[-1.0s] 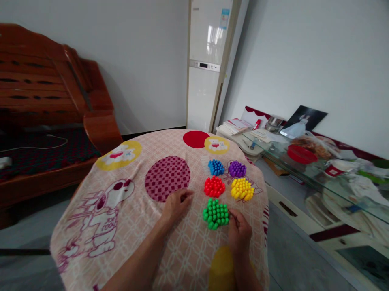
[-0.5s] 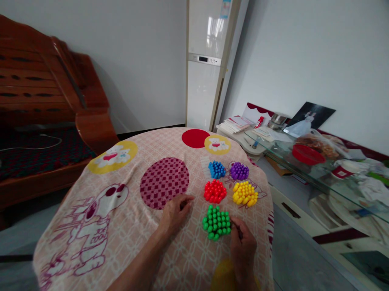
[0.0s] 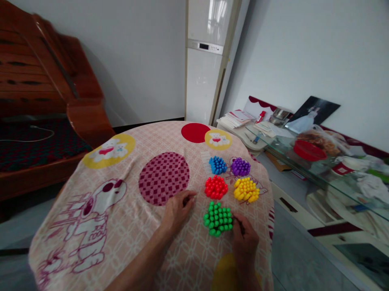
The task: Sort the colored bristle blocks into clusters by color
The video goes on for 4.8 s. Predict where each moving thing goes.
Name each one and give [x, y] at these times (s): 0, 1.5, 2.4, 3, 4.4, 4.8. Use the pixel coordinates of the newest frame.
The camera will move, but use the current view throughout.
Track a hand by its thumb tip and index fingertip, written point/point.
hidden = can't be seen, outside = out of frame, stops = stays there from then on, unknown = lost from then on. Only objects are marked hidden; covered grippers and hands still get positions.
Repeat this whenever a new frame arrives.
bunch of green blocks: [218, 219] [163, 177] [159, 165] hidden hidden hidden
bunch of red blocks: [216, 188] [178, 169] [179, 170] hidden hidden hidden
bunch of yellow blocks: [246, 190] [177, 190] [173, 185] hidden hidden hidden
bunch of blue blocks: [218, 165] [218, 165] [194, 173] hidden hidden hidden
bunch of purple blocks: [240, 167] [240, 167] [202, 179] hidden hidden hidden
pile of mixed colored blocks: hidden hidden hidden [183, 193] [172, 181] [179, 178]
left hand: [193, 198]/[196, 194] [167, 177]/[164, 164] [164, 168]/[161, 160] [190, 164]/[190, 155] [154, 174]/[155, 162] [166, 191]/[156, 172]
right hand: [236, 221]/[233, 215] [180, 183]/[179, 170] [195, 166]/[193, 160] [201, 161]/[199, 155] [192, 162]/[193, 155] [202, 149]/[202, 148]

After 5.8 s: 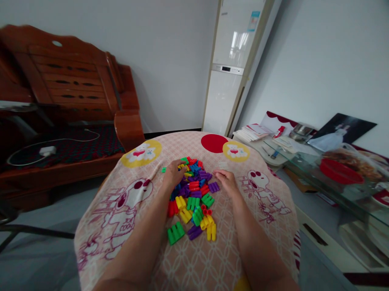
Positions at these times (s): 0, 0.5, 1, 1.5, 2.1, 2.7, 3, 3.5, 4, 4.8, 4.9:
purple block: [206, 175] [214, 182] [239, 177] [257, 174] [256, 176] [256, 176] [256, 176] [256, 176] [256, 176] hidden hidden
purple block: hidden [205, 176] [205, 176] [205, 176] [205, 176] [205, 177] [202, 176] [220, 171] [219, 176] [247, 174] [249, 176]
right hand: [216, 173]/[213, 172] [210, 188]/[211, 186] [236, 182]/[235, 176] [256, 175]/[255, 176] [231, 171]/[228, 167] [206, 182]/[199, 177] [203, 180]/[197, 176] [225, 169]/[220, 169] [219, 178]/[223, 179] [249, 174]/[247, 173] [252, 177]/[248, 175]

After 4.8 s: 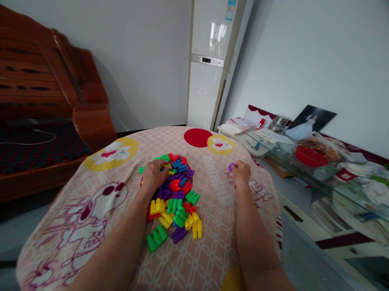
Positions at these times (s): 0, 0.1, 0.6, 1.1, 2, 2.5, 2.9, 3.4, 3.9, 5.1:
purple block: hidden hidden hidden hidden hidden hidden hidden [190, 171] [248, 160] [242, 169]
left hand: [168, 166]/[169, 164] [168, 166]/[169, 164] [168, 166]/[169, 164] [168, 167]/[168, 164] [168, 167]/[170, 164] [170, 173]/[173, 171] [175, 172]/[175, 174] [188, 171]/[189, 171] [184, 173]/[185, 171] [181, 179]/[185, 174]
right hand: [234, 166]/[232, 165] [237, 168]/[233, 167] [241, 168]/[238, 167] [238, 164]/[237, 162] [181, 180]/[172, 178] [192, 176]/[185, 176] [191, 173]/[186, 173] [189, 175]/[187, 176] [248, 161]/[248, 160] [212, 162]/[209, 161]

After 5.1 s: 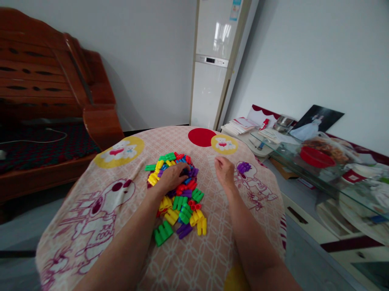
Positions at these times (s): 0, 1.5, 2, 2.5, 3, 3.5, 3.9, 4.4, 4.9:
purple block: [184, 171] hidden [247, 170] hidden hidden hidden hidden hidden hidden
purple block: [194, 172] [194, 172] [194, 172] [193, 173] [206, 172] [245, 170] [246, 171] [245, 170] hidden
left hand: [186, 177]/[190, 172] [185, 170]/[187, 168] [179, 167]/[184, 164] [180, 168]/[184, 166] [180, 167]/[183, 167] [181, 168]/[183, 167] [181, 168]/[183, 167] [180, 168]/[183, 167] [161, 159]/[164, 157]

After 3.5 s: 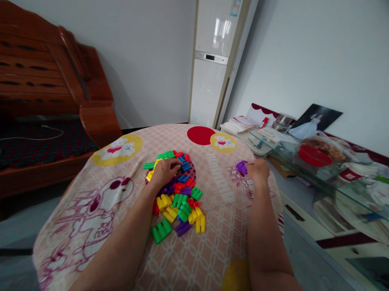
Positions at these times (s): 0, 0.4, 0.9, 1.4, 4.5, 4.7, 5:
left hand: [179, 166]/[182, 165] [180, 166]/[182, 165] [179, 166]/[182, 165] [160, 157]/[163, 155] [180, 170]/[178, 170] [180, 169]/[178, 169] [177, 166]/[176, 167]
right hand: [249, 166]/[249, 168] [251, 169]/[249, 169] [249, 166]/[249, 168] [191, 177]/[189, 176] unknown

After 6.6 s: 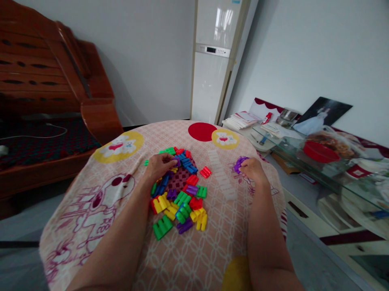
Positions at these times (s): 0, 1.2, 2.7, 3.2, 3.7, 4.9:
purple block: [177, 163] [190, 165] [245, 165] hidden hidden hidden
purple block: hidden hidden [168, 173] [168, 173] [169, 172] [241, 164]
left hand: [178, 161]/[176, 163] [188, 167]/[188, 168] [165, 166]/[169, 163] [163, 167]/[167, 165] [170, 175]/[174, 165] [182, 163]/[183, 161]
right hand: [241, 169]/[240, 172] [191, 169]/[188, 169] [249, 162]/[246, 163] unknown

